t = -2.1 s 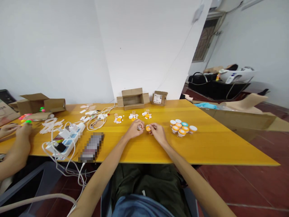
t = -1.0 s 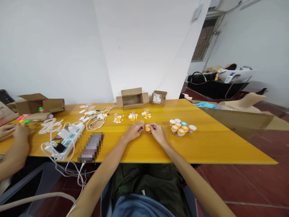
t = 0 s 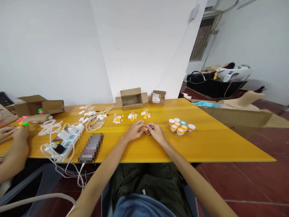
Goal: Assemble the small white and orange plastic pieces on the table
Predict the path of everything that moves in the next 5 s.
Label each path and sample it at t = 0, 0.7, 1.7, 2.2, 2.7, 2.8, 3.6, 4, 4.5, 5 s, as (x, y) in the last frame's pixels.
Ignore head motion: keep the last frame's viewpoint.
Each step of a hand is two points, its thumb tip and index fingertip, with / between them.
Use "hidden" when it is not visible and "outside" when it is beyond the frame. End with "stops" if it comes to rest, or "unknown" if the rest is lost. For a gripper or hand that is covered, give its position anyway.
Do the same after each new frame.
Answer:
left hand: (144, 130)/(147, 129) (144, 131)/(146, 131) (144, 130)/(146, 131) (144, 131)/(145, 132) (144, 130)/(146, 132) (144, 130)/(146, 132) (145, 132)/(144, 132) (142, 124)/(141, 126) (142, 128)/(141, 130) (142, 128)/(144, 129)

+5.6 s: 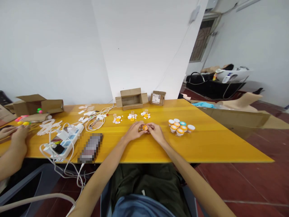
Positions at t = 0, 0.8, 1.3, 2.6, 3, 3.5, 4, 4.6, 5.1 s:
orange plastic disc: (144, 128) (143, 129) (143, 129) (139, 124) (138, 125) (140, 130) (137, 130) stops
left hand: (146, 131)/(146, 128) (144, 132)/(144, 130) (144, 132)/(144, 130) (140, 125)/(140, 124) (138, 127)/(138, 126) (140, 133)/(141, 130) (137, 134)/(139, 131) (137, 134)/(139, 131) (137, 131)/(141, 127)
right hand: (146, 127)/(144, 127) (146, 130)/(144, 129) (143, 129)/(145, 128) (142, 130)/(143, 129) (143, 128)/(144, 128) (143, 127)/(145, 128) (143, 130)/(144, 130) (142, 131)/(143, 131) (141, 131)/(142, 132)

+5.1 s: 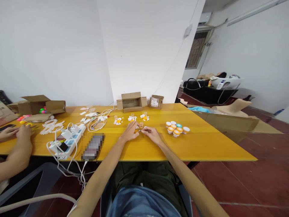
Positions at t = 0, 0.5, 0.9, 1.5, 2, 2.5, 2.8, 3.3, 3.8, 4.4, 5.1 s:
left hand: (137, 132)/(140, 128) (143, 132)/(146, 132) (143, 131)/(146, 132) (143, 131)/(144, 133) (142, 131)/(143, 133) (140, 130)/(142, 132) (140, 130)/(142, 132) (137, 126)/(138, 129) (136, 123)/(137, 121) (136, 122)/(136, 122) (130, 119)/(132, 122)
right hand: (140, 132)/(142, 133) (143, 132)/(145, 129) (143, 131)/(144, 130) (142, 132)/(142, 132) (142, 131)/(142, 132) (141, 132)/(143, 132) (142, 132)/(143, 132) (145, 131)/(145, 128) (137, 133)/(144, 122) (134, 134)/(137, 123) (128, 132)/(128, 129)

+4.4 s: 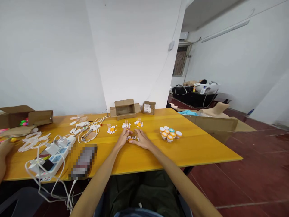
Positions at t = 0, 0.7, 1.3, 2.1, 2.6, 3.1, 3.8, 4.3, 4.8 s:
orange plastic disc: (130, 139) hidden hidden hidden hidden hidden (150, 123) stops
small clear plastic cup: (133, 133) hidden hidden hidden hidden hidden (149, 119) stops
bunch of tiny white plastic parts: (134, 138) hidden hidden hidden hidden hidden (151, 125) stops
assembled toy cup with white and orange lid: (162, 130) (162, 130) (162, 130) (162, 130) (162, 130) (162, 130) hidden hidden (136, 138)
left hand: (130, 130)/(130, 130) (125, 127)/(126, 131) (130, 131)/(131, 135) (132, 134)/(133, 140) (132, 133)/(133, 140) (133, 134)/(133, 140) (134, 139)/(136, 141) (135, 140)/(137, 141) (139, 139)/(138, 138)
right hand: (129, 143)/(132, 131) (122, 141)/(122, 138) (139, 137)/(137, 137) (146, 121)/(146, 121) (144, 121)/(145, 120) (143, 128)/(144, 123) (157, 132)/(155, 127) (158, 136)/(153, 131) (135, 143)/(134, 135)

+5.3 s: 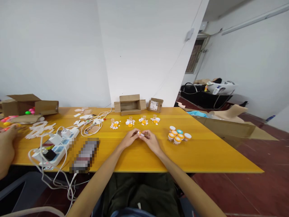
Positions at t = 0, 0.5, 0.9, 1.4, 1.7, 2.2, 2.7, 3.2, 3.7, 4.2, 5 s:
left hand: (141, 133)/(141, 134) (140, 131)/(139, 137) (139, 131)/(138, 136) (140, 131)/(139, 136) (140, 131)/(138, 136) (140, 132)/(138, 136) (140, 131)/(139, 136) (140, 131)/(139, 136) (140, 131)/(138, 136) (137, 129)/(135, 134) (136, 130)/(134, 131)

